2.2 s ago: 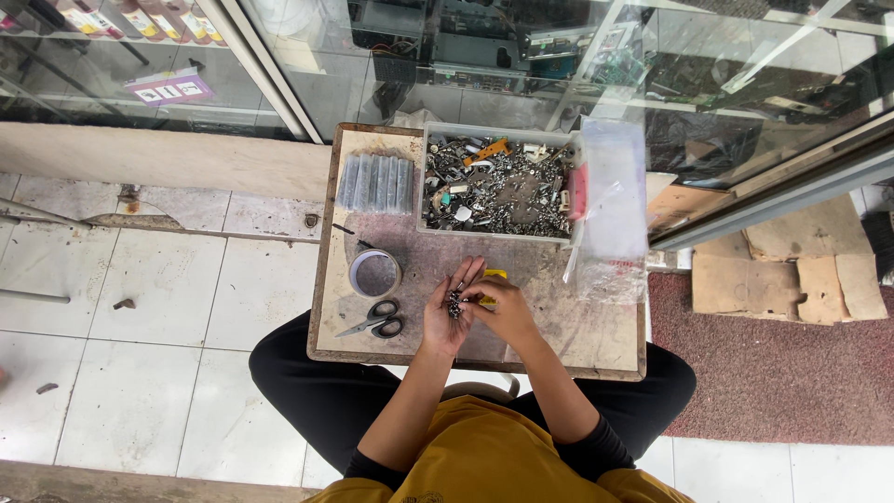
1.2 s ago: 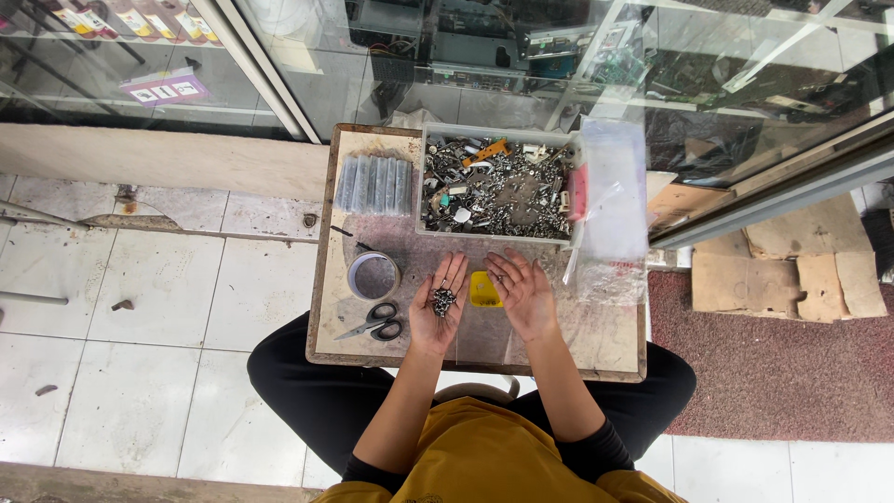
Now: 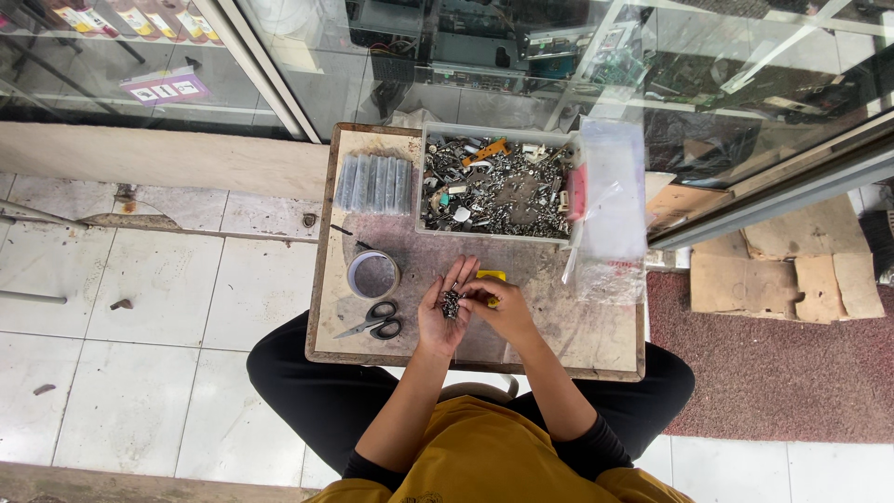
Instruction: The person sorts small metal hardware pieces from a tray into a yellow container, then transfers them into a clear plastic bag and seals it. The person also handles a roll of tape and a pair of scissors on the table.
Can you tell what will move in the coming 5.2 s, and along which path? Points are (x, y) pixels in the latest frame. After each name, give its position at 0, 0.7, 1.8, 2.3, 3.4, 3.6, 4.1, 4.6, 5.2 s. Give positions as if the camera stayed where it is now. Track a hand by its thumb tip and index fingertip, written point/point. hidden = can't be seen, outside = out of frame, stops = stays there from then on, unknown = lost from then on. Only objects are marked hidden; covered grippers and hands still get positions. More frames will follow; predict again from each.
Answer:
right hand: (459, 302)/(460, 288) (495, 276)/(479, 266) (464, 287)/(469, 285) (467, 286)/(472, 281) (462, 297)/(462, 292) (459, 297)/(460, 292) (487, 287)/(483, 277) (462, 304)/(462, 296) (489, 286)/(490, 279)

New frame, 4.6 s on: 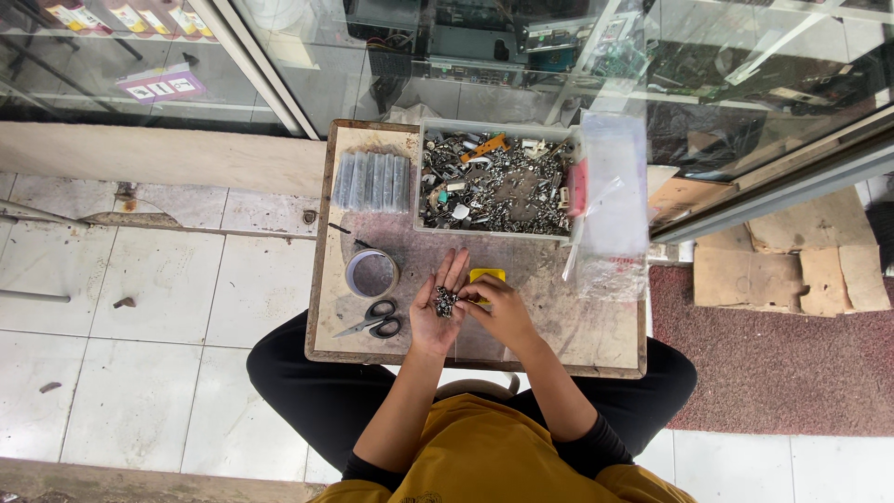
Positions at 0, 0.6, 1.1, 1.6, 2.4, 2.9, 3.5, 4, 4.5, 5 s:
right hand: (461, 302)/(460, 294) (488, 284)/(489, 276) (454, 300)/(454, 293) (462, 299)/(452, 293) (462, 295)/(461, 291) (490, 279)/(486, 270) (474, 291)/(466, 282) (454, 300)/(456, 298) stops

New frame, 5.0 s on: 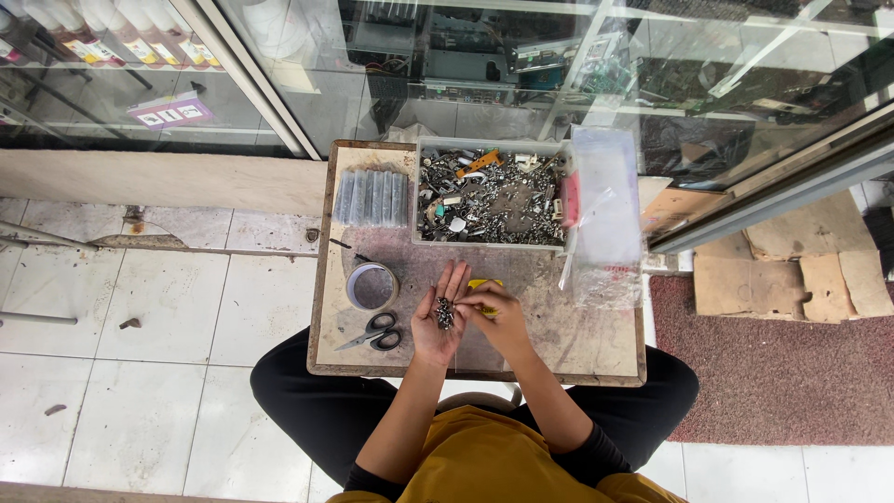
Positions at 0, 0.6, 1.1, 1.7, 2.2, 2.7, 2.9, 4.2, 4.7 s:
right hand: (456, 307)/(457, 302) (500, 290)/(489, 279) (488, 298)/(480, 294) (449, 316)/(447, 308) (458, 311)/(456, 303) (482, 296)/(481, 290) (472, 300)/(468, 292) (476, 301)/(472, 293) (449, 323)/(448, 319)

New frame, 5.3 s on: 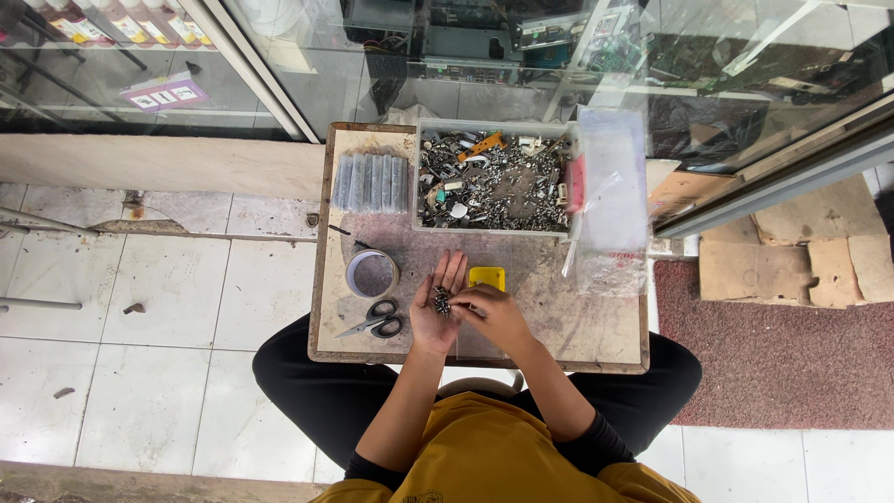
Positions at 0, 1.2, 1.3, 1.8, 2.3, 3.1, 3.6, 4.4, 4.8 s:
right hand: (455, 306)/(451, 303) (483, 263)/(479, 257) (470, 279)/(467, 270) (499, 256)/(500, 248) (460, 287)/(457, 274) (489, 274)/(483, 252) (477, 282)/(470, 272) (444, 304)/(443, 299) (451, 299)/(451, 296)

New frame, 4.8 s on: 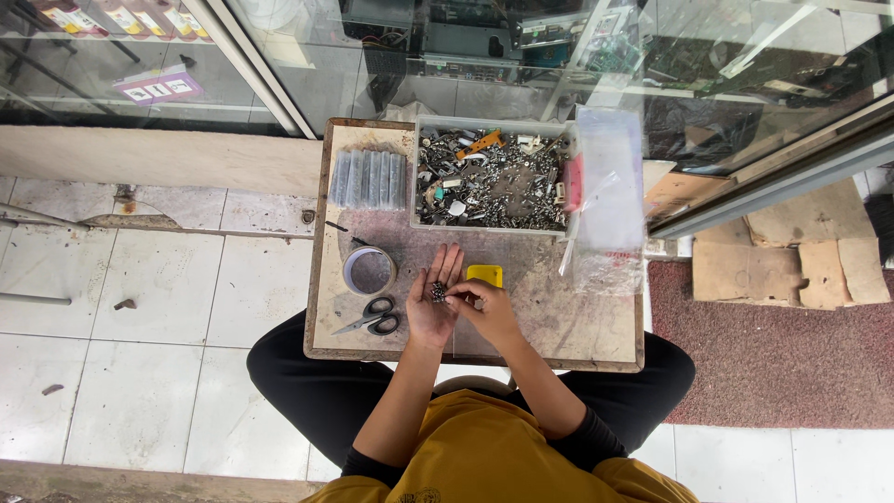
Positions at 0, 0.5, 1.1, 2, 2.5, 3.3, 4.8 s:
right hand: (448, 297)/(448, 293) (463, 289)/(462, 284) (450, 301)/(443, 292) (505, 272)/(488, 257) (454, 302)/(454, 290) (464, 290)/(462, 285) (450, 295)/(447, 289)

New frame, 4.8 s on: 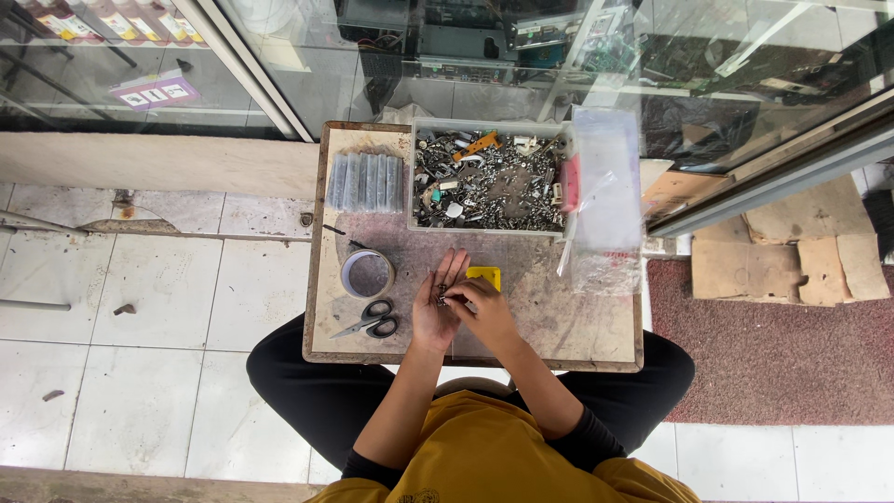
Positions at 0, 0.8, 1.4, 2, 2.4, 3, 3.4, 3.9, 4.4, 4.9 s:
left hand: (432, 273)/(452, 250) (431, 274)/(454, 251) (419, 275)/(438, 248) (408, 274)/(428, 247) (410, 275)/(430, 247) (423, 280)/(447, 254) (422, 278)/(447, 252) (423, 278)/(452, 254) (426, 277)/(454, 253) (430, 273)/(467, 260)
right hand: (448, 298)/(446, 292) (471, 286)/(469, 278) (514, 258)/(482, 251) (489, 320)/(489, 314) (485, 314)/(488, 312) (455, 307)/(454, 301) (497, 278)/(484, 265) (461, 289)/(455, 285) (461, 279)/(463, 271) (454, 298)/(453, 291)

